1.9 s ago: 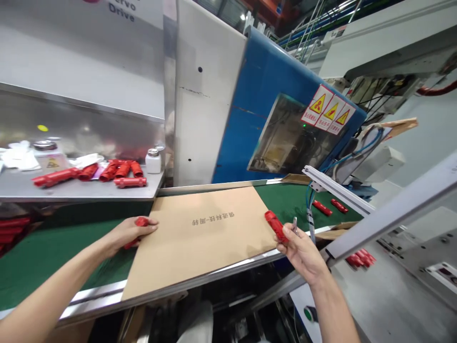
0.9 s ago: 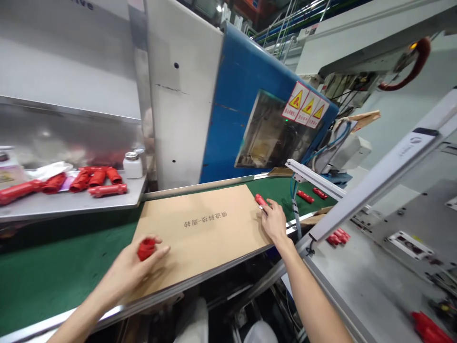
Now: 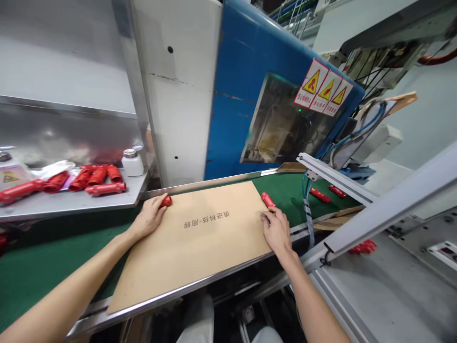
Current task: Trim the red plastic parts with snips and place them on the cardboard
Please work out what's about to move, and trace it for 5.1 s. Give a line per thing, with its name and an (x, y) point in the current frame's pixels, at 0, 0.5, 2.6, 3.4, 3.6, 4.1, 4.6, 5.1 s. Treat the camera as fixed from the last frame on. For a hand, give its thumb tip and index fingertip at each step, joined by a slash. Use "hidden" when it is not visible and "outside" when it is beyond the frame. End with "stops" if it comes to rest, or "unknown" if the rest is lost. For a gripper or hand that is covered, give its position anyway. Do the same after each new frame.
red plastic tube part: (269, 202) (267, 201) outside outside outside outside outside outside
small metal snips: (265, 218) (263, 216) hidden outside outside outside outside outside
left hand: (168, 205)/(167, 194) (166, 206)/(166, 197) outside outside outside outside outside/(237, 326) outside

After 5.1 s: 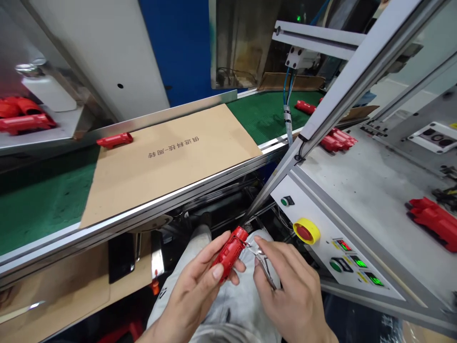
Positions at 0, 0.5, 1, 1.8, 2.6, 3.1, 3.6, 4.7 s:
red plastic tube part: (230, 253) (231, 260) (232, 262) (234, 261) (236, 265) (240, 270) (239, 269) (238, 265)
small metal snips: (261, 260) (264, 263) (260, 260) (258, 256) (281, 260) (272, 268) (269, 267) (286, 257)
left hand: (218, 264)/(229, 235) (220, 279)/(226, 242) (222, 284)/(227, 244) (217, 275)/(230, 241) (221, 276)/(233, 244) (230, 291)/(236, 251) (235, 293)/(236, 251) (231, 281)/(234, 245)
right hand: (265, 261)/(257, 239) (267, 261)/(262, 238) (266, 261)/(262, 241) (267, 252)/(260, 239) (281, 258)/(277, 241) (275, 267)/(271, 245) (271, 268)/(268, 245) (269, 258)/(265, 243)

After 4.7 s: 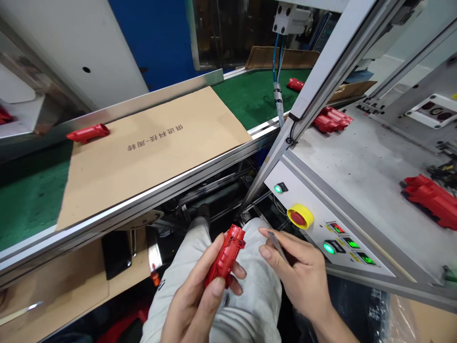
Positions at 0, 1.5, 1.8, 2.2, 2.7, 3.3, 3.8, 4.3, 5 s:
red plastic tube part: (225, 257) (226, 258) (226, 260) (228, 260) (227, 261) (233, 265) (233, 266) (232, 266) (232, 272)
small metal snips: (276, 245) (264, 253) (261, 250) (259, 249) (257, 249) (264, 255) (265, 256) (263, 254) (271, 248)
left hand: (216, 274)/(221, 237) (217, 276)/(220, 239) (219, 279)/(224, 240) (219, 277)/(226, 240) (217, 278)/(226, 241) (221, 282)/(231, 245) (223, 285)/(232, 247) (222, 283)/(233, 246) (243, 310)/(238, 247)
right hand: (258, 247)/(254, 233) (269, 252)/(264, 231) (269, 250)/(260, 231) (274, 243)/(260, 229) (268, 246)/(257, 232) (277, 252)/(266, 237) (279, 249)/(266, 236) (279, 246)/(263, 234) (248, 263)/(257, 255)

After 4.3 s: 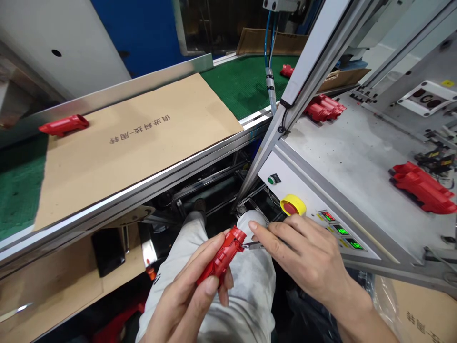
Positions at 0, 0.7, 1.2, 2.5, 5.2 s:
small metal snips: (254, 245) (262, 238) (255, 247) (243, 255) hidden
left hand: (211, 275)/(223, 238) (233, 300)/(227, 239) (225, 266)/(230, 257) (220, 281)/(232, 229) unknown
right hand: (270, 236)/(253, 225) (239, 254)/(248, 246) (236, 252)/(234, 257) (249, 252)/(230, 230) unknown

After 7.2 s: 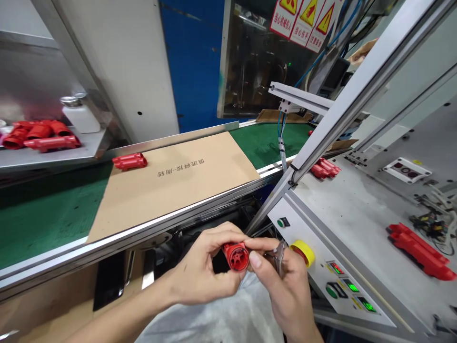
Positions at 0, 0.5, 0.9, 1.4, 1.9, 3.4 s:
red plastic tube part: (235, 254) (227, 251) (229, 260) (229, 263) (230, 257) (231, 258)
small metal snips: (278, 256) (281, 259) (260, 254) (260, 256) (267, 255) (267, 255)
left hand: (240, 268)/(258, 244) (246, 258)/(236, 246) (234, 251)/(245, 226) (232, 249)/(243, 225) (229, 247)/(243, 220) (226, 253)/(236, 219)
right hand: (253, 254)/(245, 246) (255, 256)/(249, 249) (241, 257)/(232, 248) (235, 253)/(225, 254) (261, 251)/(245, 240) (255, 256)/(247, 242)

